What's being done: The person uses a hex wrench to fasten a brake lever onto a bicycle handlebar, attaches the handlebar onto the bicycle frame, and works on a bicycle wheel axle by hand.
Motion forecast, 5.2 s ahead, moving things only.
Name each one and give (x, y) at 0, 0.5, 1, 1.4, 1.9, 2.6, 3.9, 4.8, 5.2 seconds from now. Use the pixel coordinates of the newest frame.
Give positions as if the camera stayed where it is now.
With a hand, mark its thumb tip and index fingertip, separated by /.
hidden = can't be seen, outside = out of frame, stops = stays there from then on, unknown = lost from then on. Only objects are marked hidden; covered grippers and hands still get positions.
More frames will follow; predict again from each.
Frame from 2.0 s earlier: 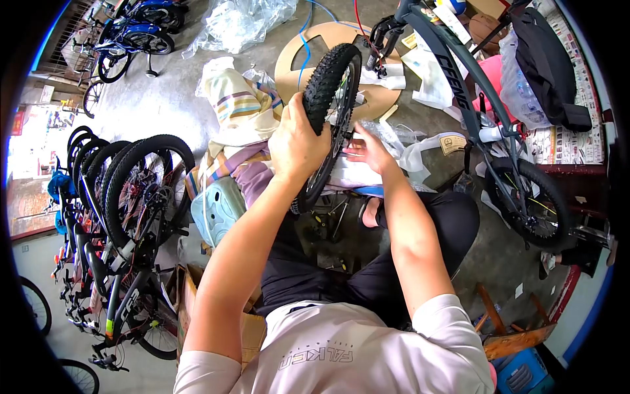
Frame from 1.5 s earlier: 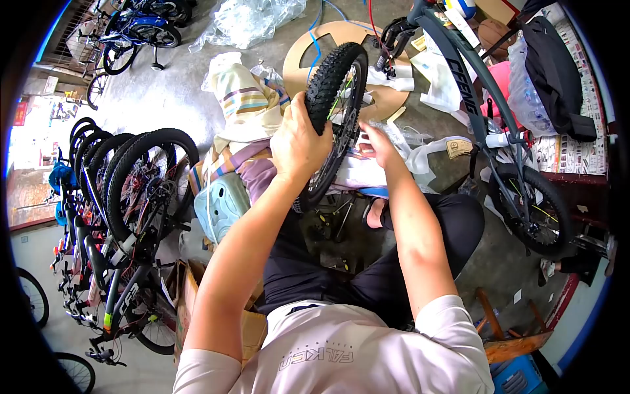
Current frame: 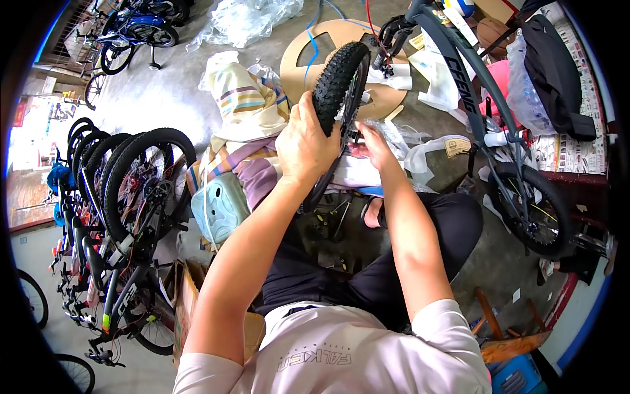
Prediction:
left hand: (335, 122)/(307, 93) (335, 123)/(307, 93) (335, 122)/(307, 93) (335, 122)/(307, 93) (339, 124)/(307, 94) (328, 129)/(329, 119) (324, 129)/(321, 129) (322, 131)/(319, 128) (326, 132)/(327, 126)
right hand: (355, 124)/(353, 128) (356, 129)/(356, 126) (355, 133)/(359, 123) (355, 130)/(353, 134) (376, 63)/(382, 62) (364, 83)/(361, 64) (354, 90)/(350, 68) (353, 89)/(346, 68) (361, 84)/(354, 62)

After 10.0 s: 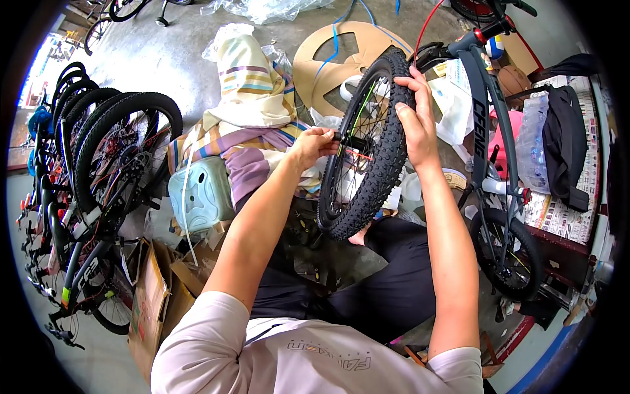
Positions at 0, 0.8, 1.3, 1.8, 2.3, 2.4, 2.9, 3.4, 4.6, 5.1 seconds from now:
bicycle wheel with knobby black tire: (365, 144) (365, 145) (367, 144) (369, 144) (370, 144) (370, 145) (367, 146) (369, 140) (347, 142) (344, 139)
left hand: (332, 131)/(336, 133) (336, 135)/(332, 133) (332, 128)/(333, 134) (332, 130)/(335, 132) (331, 129)/(329, 144) (326, 130)/(327, 145) (308, 188)/(307, 190) (307, 175)/(304, 179) (367, 96)/(356, 56) (366, 93)/(364, 64)

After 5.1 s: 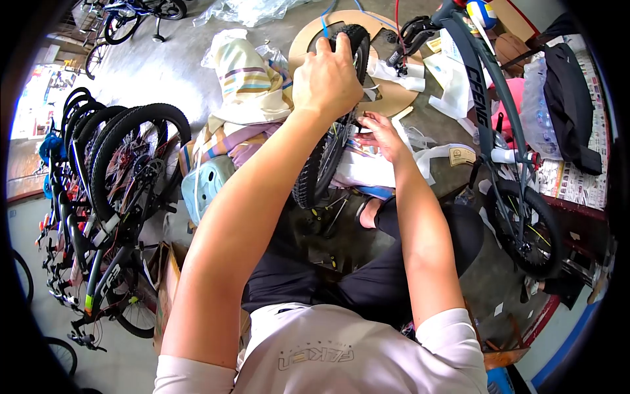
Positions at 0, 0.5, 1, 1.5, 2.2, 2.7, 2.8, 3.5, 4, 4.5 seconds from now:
bicycle wheel with knobby black tire: (330, 118) (340, 119) (323, 116) (327, 117) (331, 116) (321, 109) (318, 113) (322, 125) (327, 124) (333, 124)
round black plastic hub protector: (356, 125) (362, 125) (383, 137) (363, 122) (384, 120) (368, 77) hidden hidden hidden hidden
left hand: (344, 70)/(338, 44) (357, 72)/(352, 48) (336, 64)/(325, 37) (340, 71)/(333, 46) (345, 83)/(332, 46) (316, 97)/(303, 58) (312, 94)/(300, 56) (321, 96)/(307, 58) (336, 91)/(322, 55) (345, 90)/(331, 54)
right hand: (359, 118)/(361, 115) (363, 120)/(367, 113) (382, 127)/(386, 122) (367, 112)/(361, 108) (391, 110)/(389, 111) (387, 86)/(386, 89) (381, 96)/(379, 100) (359, 123)/(350, 141) (356, 124)/(354, 138) (354, 129)/(357, 127)

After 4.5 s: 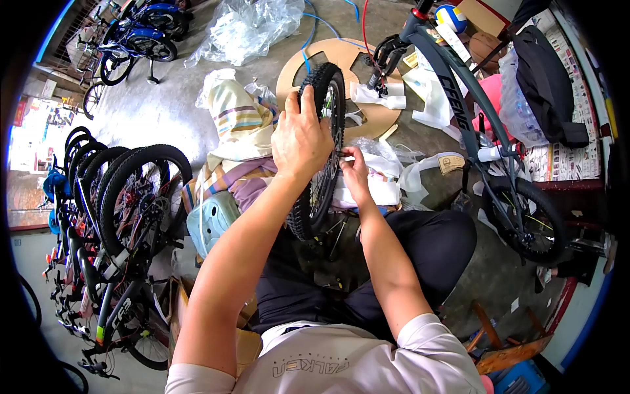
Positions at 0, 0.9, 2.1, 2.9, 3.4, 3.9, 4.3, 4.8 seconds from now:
right hand: (341, 154)/(344, 152) (346, 148)/(342, 166) (347, 152)/(344, 157) (344, 149)/(345, 155) (346, 150)/(347, 153) (363, 149)/(353, 154) (350, 160)/(349, 146) (356, 158)/(349, 147)

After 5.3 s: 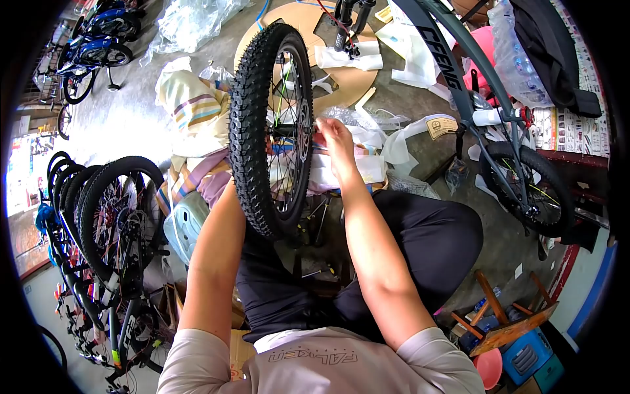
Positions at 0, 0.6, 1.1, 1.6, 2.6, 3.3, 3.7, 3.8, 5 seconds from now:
right hand: (320, 120)/(315, 128) (314, 127)/(315, 136) (326, 119)/(319, 138) (310, 126)/(313, 136) (301, 137)/(305, 132) (303, 141)/(304, 130) (313, 124)/(312, 143) (310, 131)/(313, 139) (304, 139)/(308, 133)

